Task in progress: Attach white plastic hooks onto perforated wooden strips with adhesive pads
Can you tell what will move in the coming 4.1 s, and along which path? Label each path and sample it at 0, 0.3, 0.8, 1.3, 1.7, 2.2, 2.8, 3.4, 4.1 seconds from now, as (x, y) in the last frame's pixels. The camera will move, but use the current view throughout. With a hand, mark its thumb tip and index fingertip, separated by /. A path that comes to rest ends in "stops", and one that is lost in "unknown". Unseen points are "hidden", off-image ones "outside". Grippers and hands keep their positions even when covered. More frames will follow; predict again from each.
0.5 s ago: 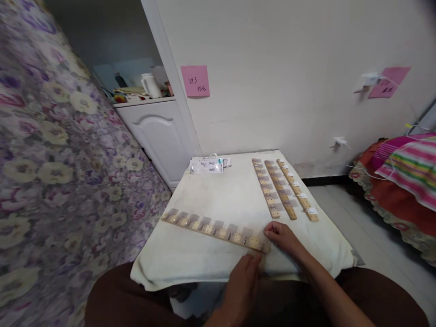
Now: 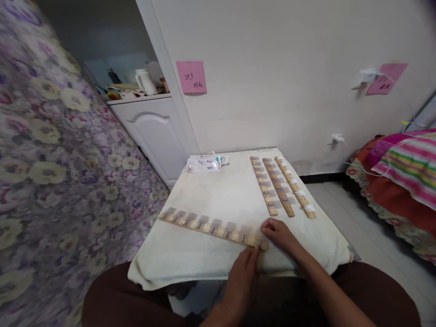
long perforated wooden strip: (211, 229) (211, 229) (211, 229) (211, 229) (211, 229) (211, 229) (208, 233) (201, 242) (193, 249)
hook with clear adhesive pad: (260, 243) (260, 244) (260, 243) (260, 243) (260, 243) (261, 245) (260, 246) (254, 265) (250, 279)
left hand: (253, 270)/(261, 248) (255, 269)/(261, 247) (255, 267)/(262, 246) (255, 266)/(262, 247) (253, 268)/(261, 248) (250, 270)/(260, 250) (242, 282)/(254, 266) (233, 296)/(242, 286) (231, 305)/(240, 296)
right hand: (264, 230)/(264, 232) (264, 230)/(265, 232) (260, 232)/(264, 233) (259, 237)/(262, 231) (260, 236)/(261, 230) (273, 244)/(275, 239) (267, 252)/(267, 246) (261, 276)/(263, 263) (251, 277)/(254, 276)

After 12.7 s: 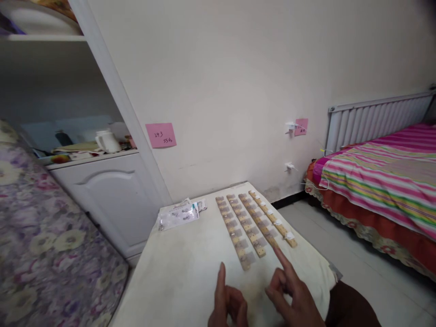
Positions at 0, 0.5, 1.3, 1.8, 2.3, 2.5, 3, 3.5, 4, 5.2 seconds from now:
left hand: (240, 295)/(214, 266) (231, 277)/(197, 250) (230, 279)/(204, 252) (238, 292)/(240, 282) (242, 268)/(240, 257) (242, 263)/(241, 256) (239, 257)/(239, 252) (239, 257)/(238, 251) (236, 255)/(233, 249) (223, 254)/(224, 250)
right hand: (269, 284)/(276, 246) (277, 253)/(286, 217) (275, 257)/(280, 223) (255, 278)/(256, 269) (249, 273)/(250, 261) (247, 270)/(248, 260) (246, 268)/(247, 260) (246, 260)/(250, 265) (245, 262)/(253, 261) (237, 259)/(240, 262)

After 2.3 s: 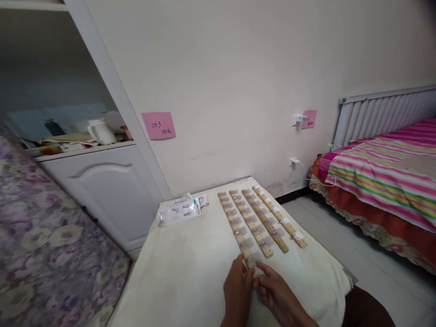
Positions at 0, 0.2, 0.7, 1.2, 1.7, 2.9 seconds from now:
left hand: (248, 269)/(245, 257) (247, 264)/(246, 256) (244, 257)/(244, 252) (244, 257)/(243, 251) (242, 256)/(237, 248) (227, 255)/(228, 249)
right hand: (257, 276)/(256, 262) (255, 273)/(254, 261) (252, 270)/(253, 260) (252, 261)/(256, 266) (251, 263)/(260, 262) (242, 260)/(245, 263)

